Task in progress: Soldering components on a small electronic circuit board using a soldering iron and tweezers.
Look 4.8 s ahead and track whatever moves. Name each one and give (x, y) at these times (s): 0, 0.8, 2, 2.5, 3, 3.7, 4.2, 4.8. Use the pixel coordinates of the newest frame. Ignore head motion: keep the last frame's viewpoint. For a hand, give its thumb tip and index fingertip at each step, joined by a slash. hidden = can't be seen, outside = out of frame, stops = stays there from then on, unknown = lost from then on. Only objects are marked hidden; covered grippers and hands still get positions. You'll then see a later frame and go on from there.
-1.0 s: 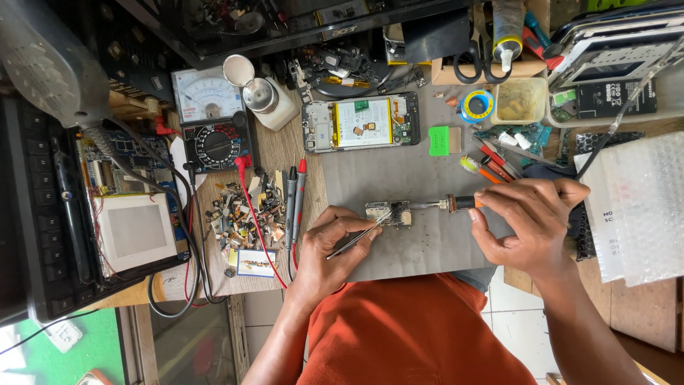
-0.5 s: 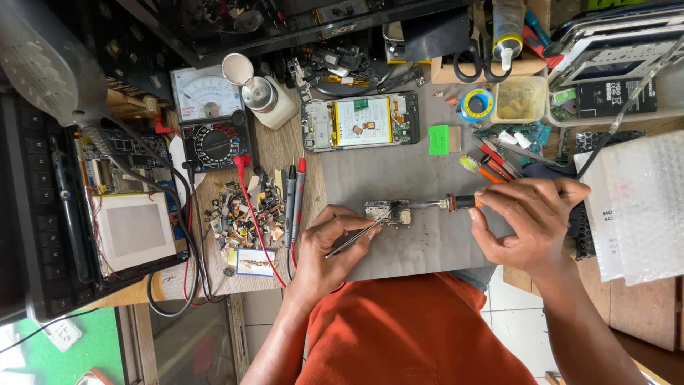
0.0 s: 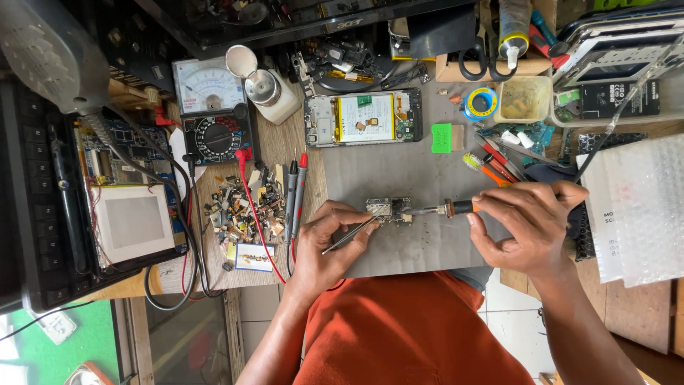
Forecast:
left hand: (374, 230)/(372, 219) (368, 229)/(365, 220) (368, 229)/(365, 220) (369, 229)/(365, 219) (369, 229)/(366, 220) (369, 230)/(366, 219) (361, 227)/(358, 217) (357, 224)/(354, 212)
right hand: (472, 208)/(478, 204) (468, 209)/(474, 205) (467, 209)/(473, 205) (466, 209)/(471, 205) (465, 209)/(471, 205) (464, 209)/(471, 205) (457, 209)/(465, 200) (458, 209)/(465, 200)

